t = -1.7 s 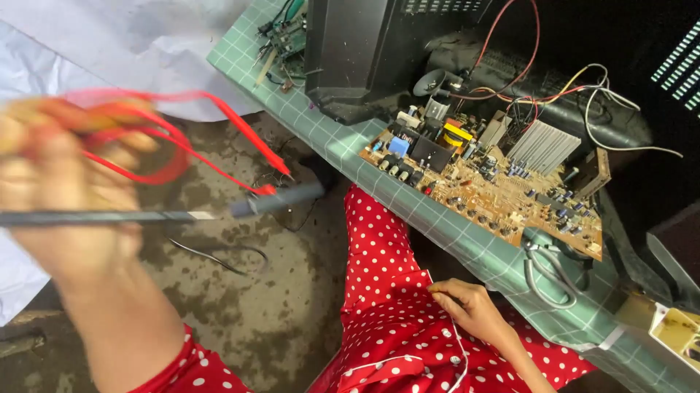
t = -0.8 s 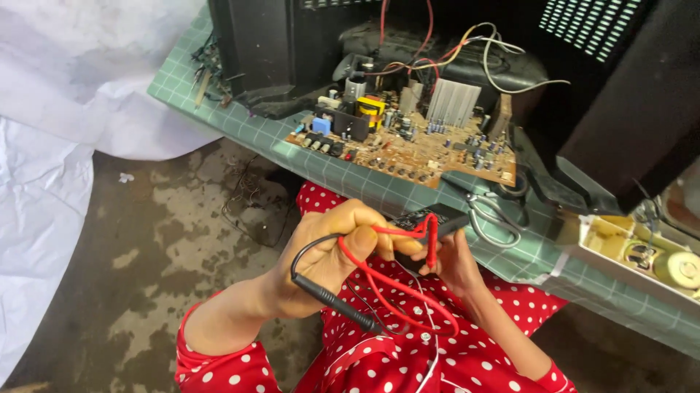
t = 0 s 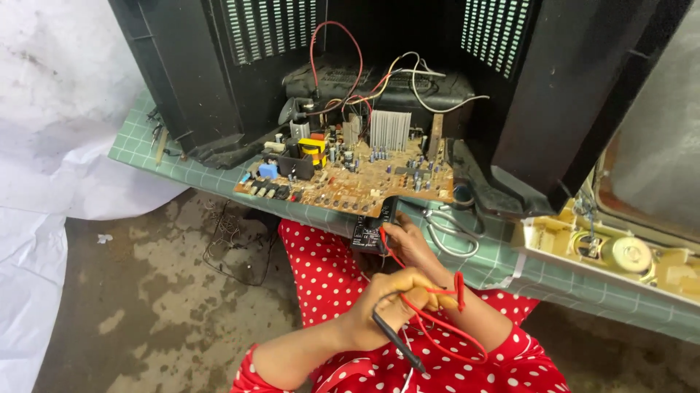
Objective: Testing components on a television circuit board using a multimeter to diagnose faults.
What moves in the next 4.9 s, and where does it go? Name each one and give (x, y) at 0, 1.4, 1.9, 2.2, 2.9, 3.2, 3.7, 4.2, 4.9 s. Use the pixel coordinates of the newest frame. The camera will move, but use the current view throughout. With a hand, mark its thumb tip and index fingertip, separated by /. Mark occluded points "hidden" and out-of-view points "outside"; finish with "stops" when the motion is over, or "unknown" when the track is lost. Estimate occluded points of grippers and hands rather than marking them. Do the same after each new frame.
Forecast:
black digital multimeter: (373, 229) (358, 244) (351, 246) (353, 245) (395, 224) (392, 215) stops
red test probe: (459, 291) (414, 223) (414, 225) (414, 225) (453, 212) (440, 197) (440, 197) (429, 203) (415, 238)
black test probe: (397, 342) (348, 268) (333, 257) (338, 252) (357, 253) (367, 254) (387, 256) hidden hidden
left hand: (424, 300)/(434, 300) (349, 240)/(356, 241) (337, 237)/(345, 235) (342, 238)/(350, 235) (382, 233)/(389, 227) (386, 235)/(391, 232) (383, 254)/(394, 235) (396, 260)/(400, 249) (396, 257)/(399, 243)
right hand: (388, 225)/(388, 212) (426, 247)/(430, 229) (452, 241)/(459, 223) (453, 243)/(468, 230) (444, 238)/(446, 228) (419, 239)/(418, 230) (392, 268)/(393, 261) (422, 259)/(419, 246) (417, 270)/(419, 265)

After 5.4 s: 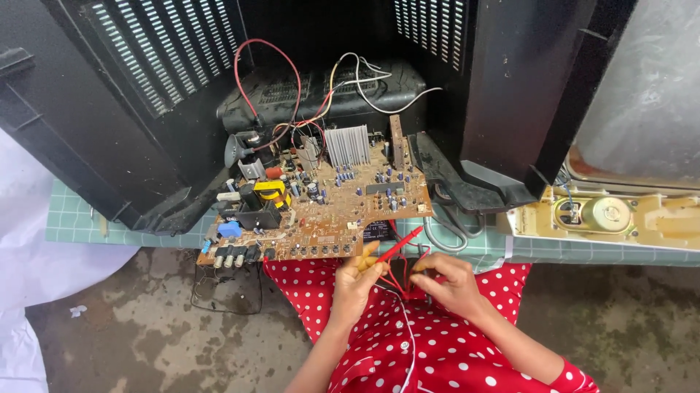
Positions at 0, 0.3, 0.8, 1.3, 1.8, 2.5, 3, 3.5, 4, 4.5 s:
red test probe: (398, 246) (383, 261) (371, 290) (305, 277) (320, 325) (374, 256) stops
black test probe: hidden (436, 279) (463, 260) (481, 240) (446, 276) (405, 247) hidden hidden hidden hidden
left hand: (381, 271)/(375, 244) (360, 280)/(371, 260) (338, 289)/(344, 272) (296, 311)/(286, 289) (291, 324)/(297, 318) (363, 258)/(370, 263) (368, 225)/(363, 224) (376, 209)/(365, 205) (371, 219)/(365, 211) (375, 224)/(361, 213)
right hand: (413, 279)/(415, 270) (423, 281)/(417, 276) (471, 275)/(466, 259) (493, 258)/(481, 221) (437, 289)/(425, 281) (402, 249)/(403, 248) (392, 248)/(396, 242) stops

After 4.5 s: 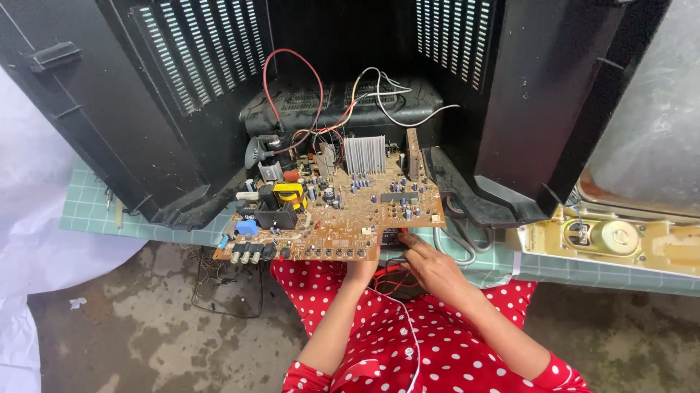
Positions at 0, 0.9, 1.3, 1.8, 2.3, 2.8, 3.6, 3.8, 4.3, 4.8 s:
black digital multimeter: (392, 239) (425, 249) (429, 250) (404, 247) (384, 239) (386, 239) (379, 242) stops
red test probe: (385, 272) (385, 272) (385, 272) (385, 272) hidden hidden (373, 273) (371, 286) (307, 287) (298, 252)
black test probe: hidden hidden hidden hidden hidden hidden (393, 270) (396, 283) (470, 243) (410, 202)
left hand: (385, 237)/(372, 226) (413, 256)/(412, 241) (413, 260)/(415, 246) (394, 257)/(392, 244) (374, 240)/(369, 236) (368, 240)/(364, 245) (376, 279)/(380, 270) (374, 293)/(379, 281) (304, 298)/(298, 286) (294, 267)/(285, 259)
right hand: (403, 263)/(410, 260) (438, 279)/(444, 278) (440, 282)/(444, 279) (418, 269)/(421, 267) (383, 254)/(386, 248) (386, 256)/(388, 244) (397, 272)/(394, 263) (396, 283)/(391, 272) (464, 251)/(469, 225) (428, 208)/(432, 196)

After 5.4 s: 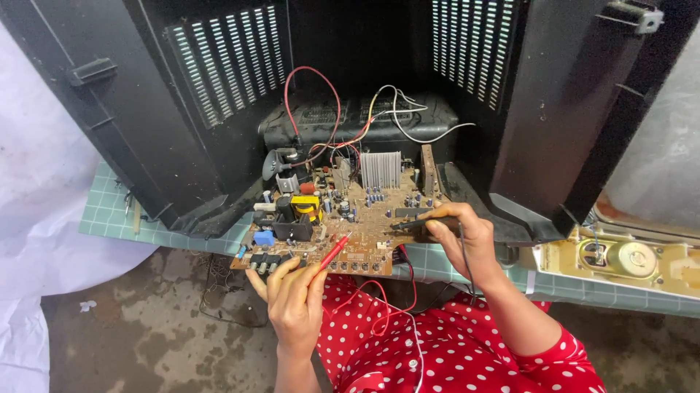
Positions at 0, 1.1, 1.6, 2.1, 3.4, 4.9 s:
black test probe: (419, 224) (419, 227) (418, 227) (418, 227) (405, 228) (390, 228)
right hand: (428, 226)/(436, 214) (438, 219)/(439, 206) (437, 219)/(437, 206) (437, 219)/(437, 206) (417, 227)/(416, 218) (402, 229)/(404, 219)

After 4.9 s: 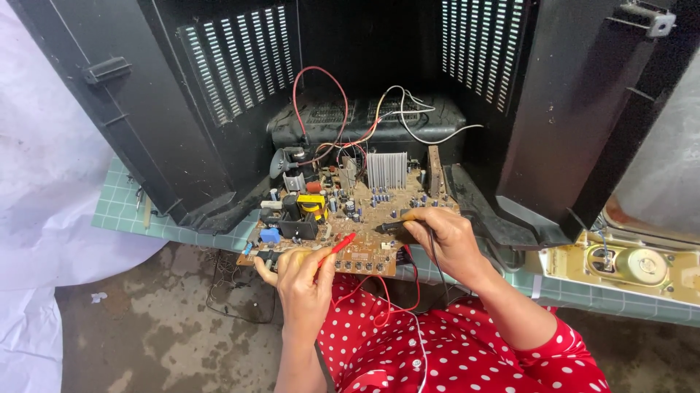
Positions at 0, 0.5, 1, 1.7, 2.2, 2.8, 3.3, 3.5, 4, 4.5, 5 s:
red test probe: (340, 246) (319, 262) (316, 273) (301, 273) (302, 266) (302, 266) (302, 266) (302, 265) (299, 253) (322, 232) (326, 234)
black test probe: (396, 226) (397, 230) (391, 238) (381, 243) (373, 241) (365, 240) (364, 240) (365, 240) (369, 229) stops
left hand: (335, 260)/(331, 252) (313, 280)/(302, 272) (309, 291)/(302, 277) (294, 281)/(288, 275) (295, 269)/(289, 268) (295, 269)/(288, 267) (295, 269)/(288, 266) (295, 269)/(288, 266) (292, 258)/(284, 255) (324, 236)/(316, 236) (322, 237)/(315, 240)
right hand: (407, 228)/(410, 218) (411, 237)/(411, 225) (400, 247)/(400, 232) (394, 246)/(389, 235) (384, 245)/(380, 234) (378, 245)/(373, 234) (376, 245)/(372, 234) (378, 243)/(373, 234) (380, 235)/(376, 223) (378, 225)/(376, 218) (378, 223)/(376, 219)

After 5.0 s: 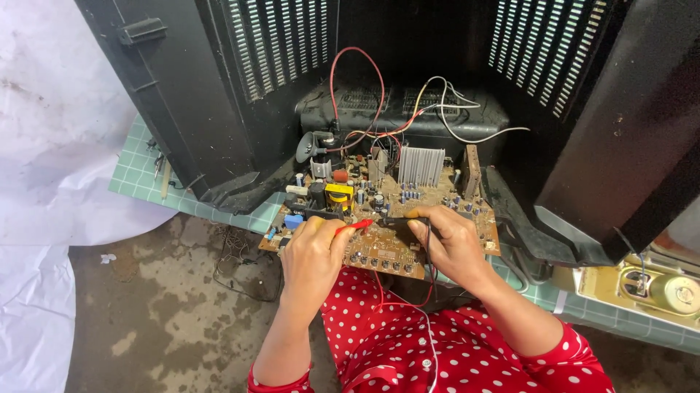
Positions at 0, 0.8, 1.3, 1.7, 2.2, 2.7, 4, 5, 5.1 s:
red test probe: (357, 226) (371, 219) (382, 215) (383, 216) (383, 216) (398, 217) (304, 253) (306, 276) (310, 282)
black test probe: (401, 222) (428, 211) (424, 214) (424, 215) (432, 213) (449, 213) (432, 233) (394, 255) (394, 255)
left hand: (353, 229)/(343, 231) (367, 224)/(359, 224) (381, 218)/(371, 218) (381, 218)/(372, 217) (381, 217)/(373, 217) (392, 218)/(384, 218) (295, 271)/(286, 260) (289, 301)/(289, 282) (293, 300)/(294, 283)
right hand: (412, 221)/(409, 216) (440, 215)/(441, 209) (431, 221)/(432, 212) (431, 220)/(433, 213) (440, 220)/(442, 212) (460, 215)/(460, 208) (448, 248)/(450, 233) (413, 265)/(410, 251) (414, 266)/(410, 251)

